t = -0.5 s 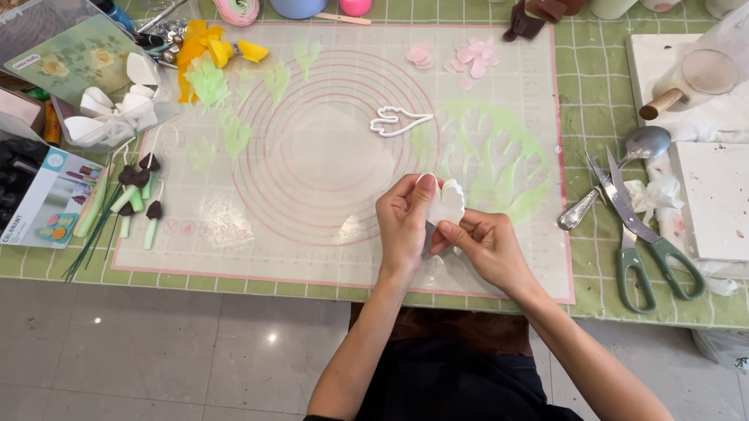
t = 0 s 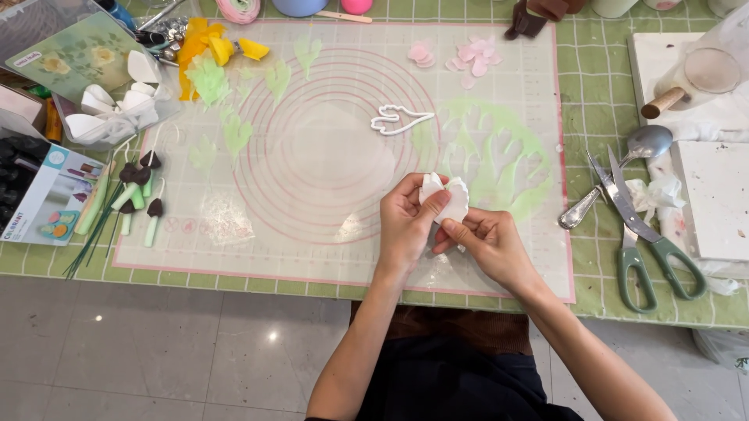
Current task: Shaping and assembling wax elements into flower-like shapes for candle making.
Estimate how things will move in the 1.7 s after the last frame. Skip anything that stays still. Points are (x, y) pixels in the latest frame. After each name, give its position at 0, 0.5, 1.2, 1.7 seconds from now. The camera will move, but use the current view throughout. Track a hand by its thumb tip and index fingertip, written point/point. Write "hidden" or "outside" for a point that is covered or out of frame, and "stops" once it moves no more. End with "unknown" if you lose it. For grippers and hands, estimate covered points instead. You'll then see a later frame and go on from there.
left hand: (446, 193)/(447, 182) (447, 200)/(441, 178) (453, 193)/(463, 194) (463, 206)/(467, 199)

